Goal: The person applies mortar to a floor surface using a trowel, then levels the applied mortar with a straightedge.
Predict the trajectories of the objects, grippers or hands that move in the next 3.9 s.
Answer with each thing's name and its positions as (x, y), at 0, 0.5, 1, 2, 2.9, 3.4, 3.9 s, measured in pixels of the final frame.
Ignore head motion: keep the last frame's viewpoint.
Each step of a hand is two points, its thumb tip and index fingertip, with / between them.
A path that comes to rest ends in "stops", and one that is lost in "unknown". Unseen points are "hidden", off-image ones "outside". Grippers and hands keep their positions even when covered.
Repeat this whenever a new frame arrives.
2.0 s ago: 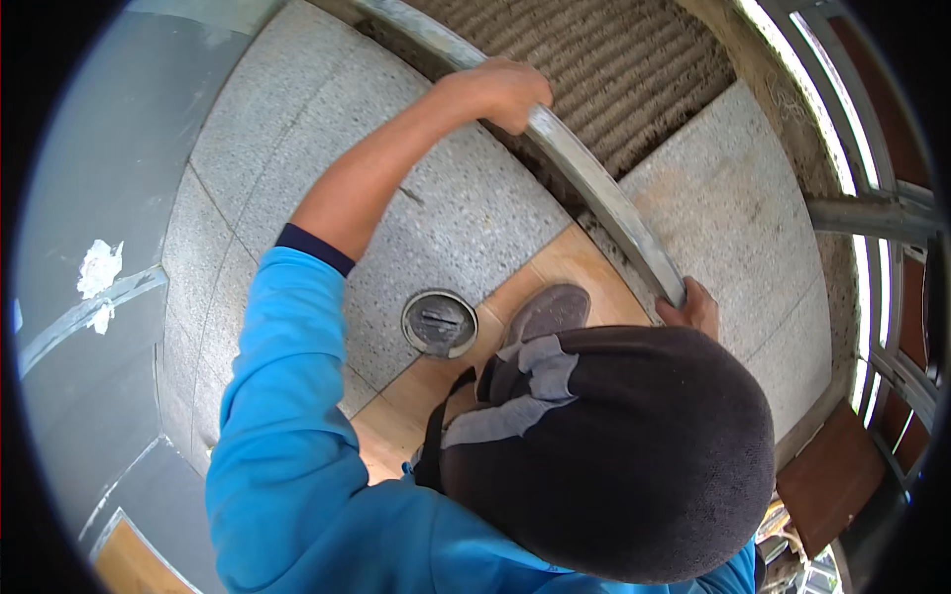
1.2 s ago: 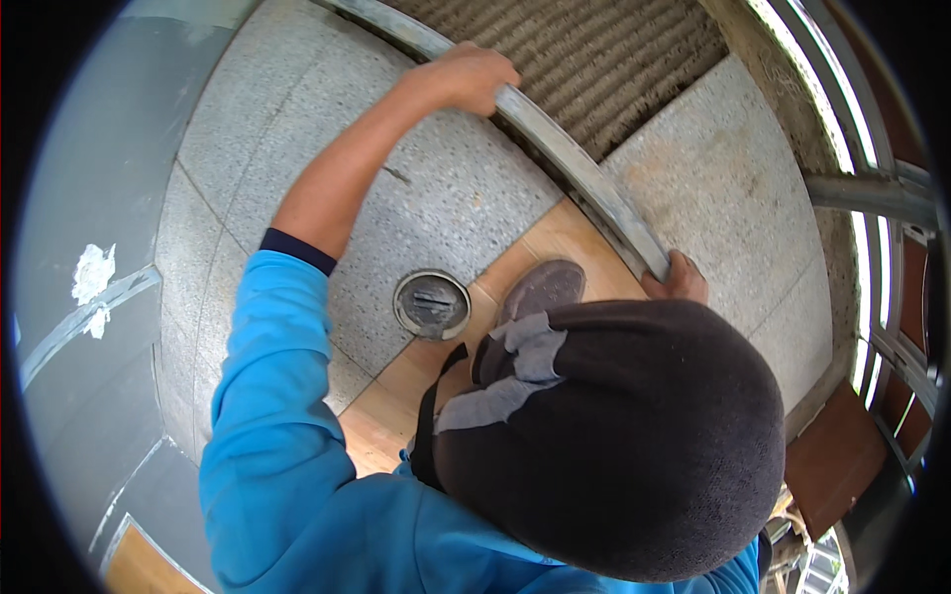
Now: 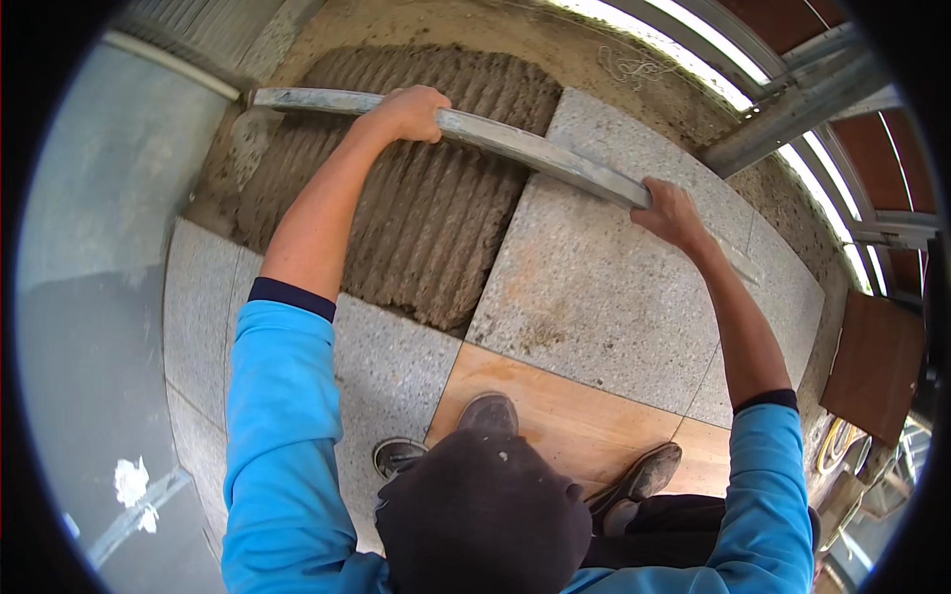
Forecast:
long metal straightedge: (528, 148) (602, 37) (596, 48) (647, 100) (642, 167) stops
left hand: (433, 136)/(441, 111) (450, 15)/outside (437, 27)/(443, 0) (463, 337)/(458, 310) (377, 391)/(369, 371) (620, 206)/(637, 184) (791, 363)/(786, 348)
right hand: (641, 212)/(646, 194) (701, 116)/(710, 92) (675, 77)/(673, 67) (716, 190)/(730, 171) (755, 243)/(759, 226) (815, 380)/(821, 372) (806, 552)/(802, 554)

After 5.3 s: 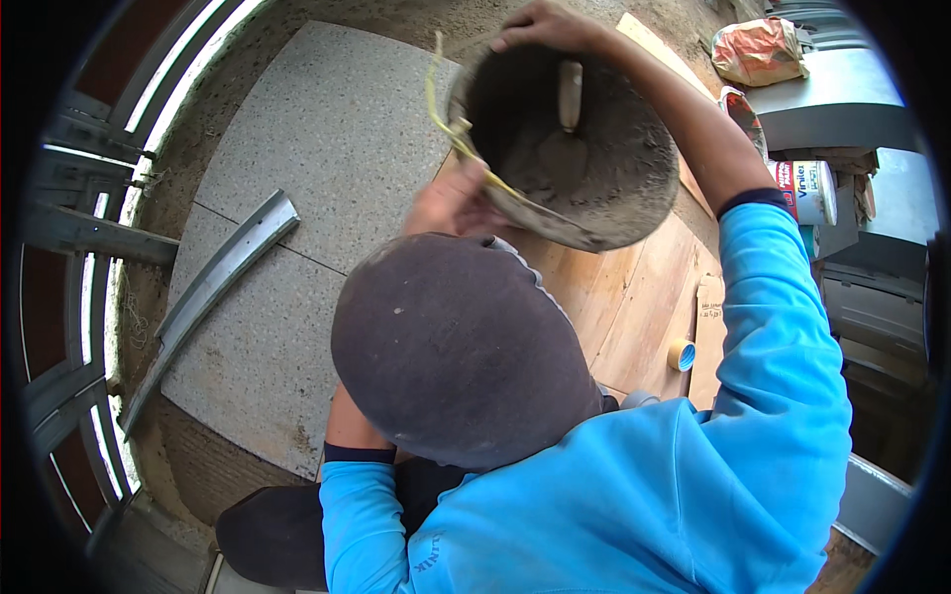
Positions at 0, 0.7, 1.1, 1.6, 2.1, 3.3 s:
mortar bucket with yellow cord: (562, 146) (423, 161) (329, 225) (199, 355) outside outside
wooden-handled trowel: (568, 131) (472, 152) (417, 118) (325, 199) (168, 470) (254, 580)
left hand: (469, 165)/(495, 175) (343, 148)/(353, 156) (338, 161)/(342, 168) (281, 300)/(292, 310) (295, 568)/(313, 566) (454, 574)/(454, 564)
right hand: (511, 36)/(520, 36) (476, 113)/(473, 104) (472, 94)/(457, 85) (386, 167)/(377, 144) (211, 426)/(197, 375) (256, 538)/(253, 521)

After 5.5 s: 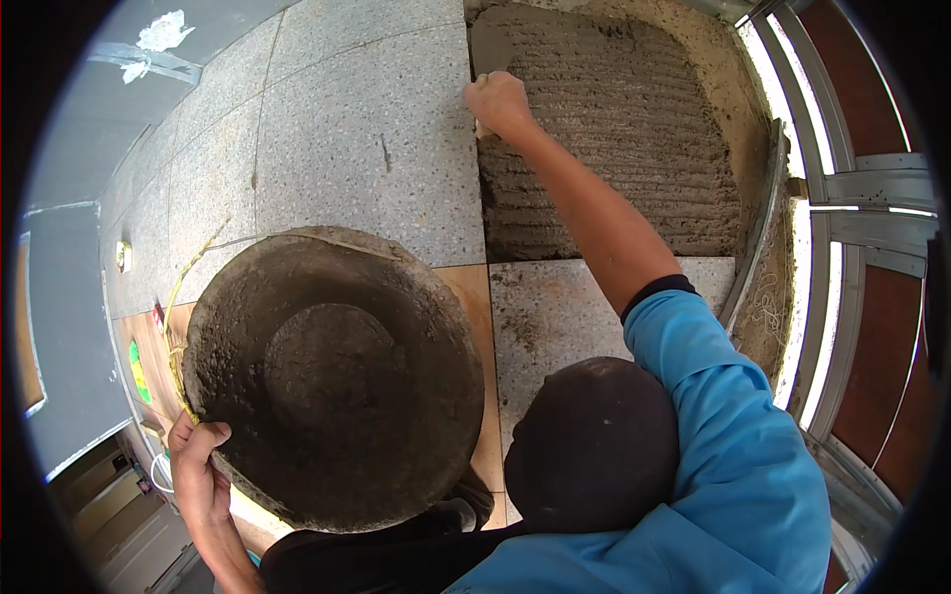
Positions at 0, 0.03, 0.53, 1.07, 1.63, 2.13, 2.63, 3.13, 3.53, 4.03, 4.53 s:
mortar bucket with yellow cord: (333, 377) (333, 377) (333, 377) (333, 376) (334, 378) (337, 380) (338, 383) (339, 391) (347, 417) (357, 402) (354, 377)
wooden-handled trowel: (490, 59) (490, 58) (486, 42) (510, 129) (505, 159) (522, 176) (508, 216) (547, 157) (371, 308) (399, 376) (399, 386)
left hand: (216, 433)/(215, 402) (216, 433)/(215, 402) (214, 432)/(215, 401) (212, 426)/(214, 397) (213, 421)/(216, 392) (207, 413)/(211, 393) (211, 411)/(216, 393) (221, 405)/(224, 389) (251, 398)/(256, 395) (266, 409)/(270, 388) (242, 398)/(245, 395)
right hand: (472, 87)/(482, 96) (471, 87)/(480, 96) (464, 66)/(476, 70) (495, 171)/(503, 174) (494, 201)/(505, 206) (505, 229)/(517, 230) (503, 271)/(514, 271) (581, 251)/(583, 228) (439, 307)/(448, 296) (436, 354)/(436, 337) (454, 378)/(475, 369)

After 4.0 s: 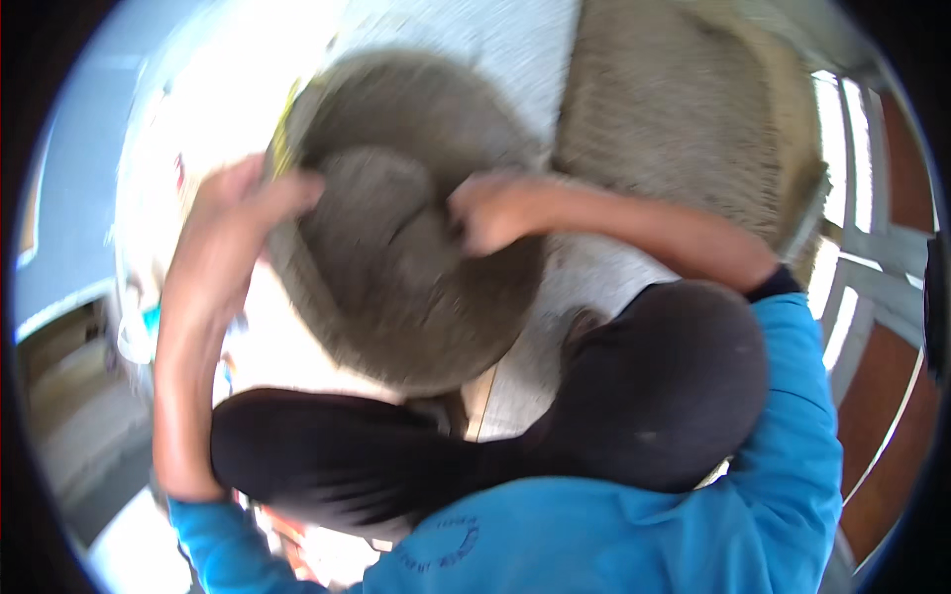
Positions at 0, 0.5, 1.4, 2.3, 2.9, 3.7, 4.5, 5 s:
mortar bucket with yellow cord: (404, 220) (404, 203) (397, 202) (403, 195) (417, 226) (425, 195) (419, 189) (417, 186)
wooden-handled trowel: (426, 249) (437, 241) (752, 34) (755, 56) (442, 170) (507, 202) (711, 15) (672, 24)
left hand: (304, 190)/(310, 184) (272, 185)/(277, 183) (255, 184)/(262, 174) (258, 166)/(260, 158) (328, 148)/(325, 164) (295, 161)/(301, 158) (291, 158)/(281, 165) (278, 155)/(285, 147)
right hand: (474, 235)/(475, 222) (497, 249)/(517, 251) (757, 73)/(762, 80) (760, 77)/(769, 93) (498, 181)/(501, 175) (588, 219)/(590, 231) (720, 47)/(726, 55) (681, 41)/(688, 50)

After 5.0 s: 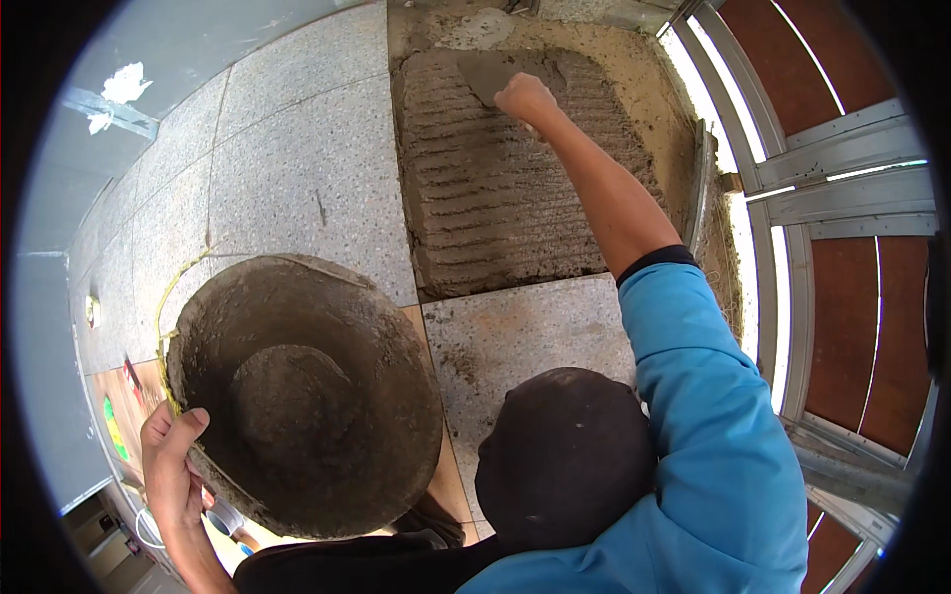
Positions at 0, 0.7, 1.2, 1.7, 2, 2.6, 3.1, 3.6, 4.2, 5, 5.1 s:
mortar bucket with yellow cord: (303, 395) (299, 398) (309, 423) (315, 399) (307, 397) (307, 394) (306, 385) (305, 378) stops
wooden-handled trowel: (489, 79) (515, 85) (320, 355) (361, 421) (419, 267) (557, 107) (547, 109) (597, 71) (561, 70) (522, 115) (423, 212)
left hand: (196, 414)/(198, 405) (194, 392)/(191, 404) (228, 387)/(231, 395) (221, 396)/(225, 388) (201, 408)/(203, 411) (198, 412)/(202, 405) (191, 400)/(195, 388) (188, 394)/(190, 384) (187, 392)/(188, 382) (189, 384)/(180, 392) (191, 379)/(183, 385)
right hand: (503, 93)/(515, 96) (562, 124)/(566, 121) (365, 345)/(366, 342) (407, 401)/(425, 391) (503, 281)/(506, 290) (582, 147)/(593, 143) (579, 129)/(591, 132) (614, 87)/(619, 94) (585, 81)/(593, 88) (576, 159)/(575, 168) (506, 228)/(508, 227)

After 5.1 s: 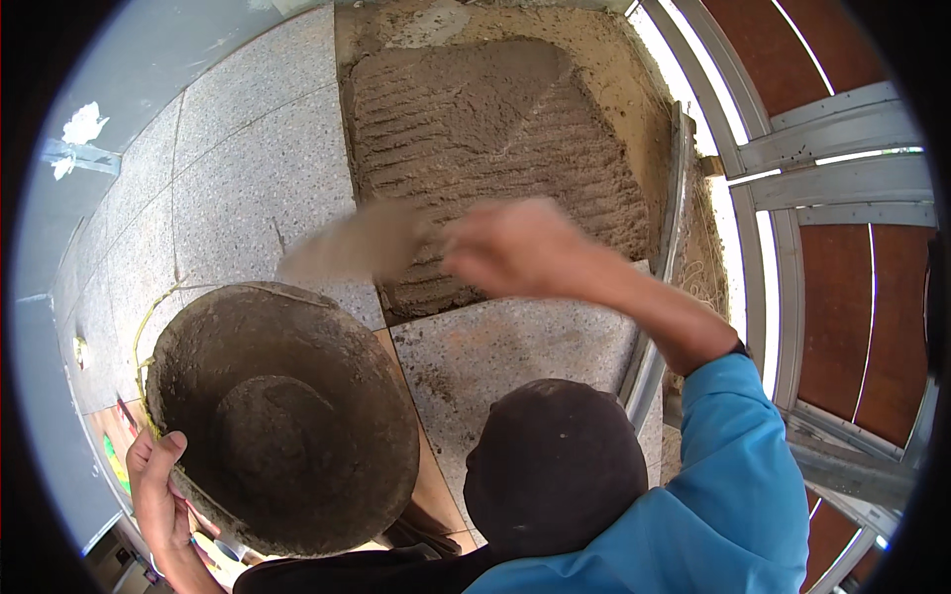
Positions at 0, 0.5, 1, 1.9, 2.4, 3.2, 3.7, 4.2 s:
mortar bucket with yellow cord: (282, 419) (289, 456) (296, 475) (294, 442) (291, 442) (290, 436) stops
wooden-handled trowel: (374, 241) (322, 415) (294, 387) (356, 427) (554, 156) (577, 119) (592, 102) (591, 82)
left hand: (173, 438)/(167, 445) (216, 428)/(213, 446) (219, 448)/(221, 456) (196, 460)/(197, 468) (191, 462)/(187, 478) (185, 467)/(175, 484) (183, 461)/(182, 464) (180, 461)/(182, 441)
right hand: (463, 250)/(468, 246) (360, 402)/(359, 395) (333, 380)/(330, 373) (421, 411)/(437, 411) (588, 199)/(596, 187) (600, 140)/(607, 144) (608, 116)/(614, 132) (610, 89)/(611, 102)

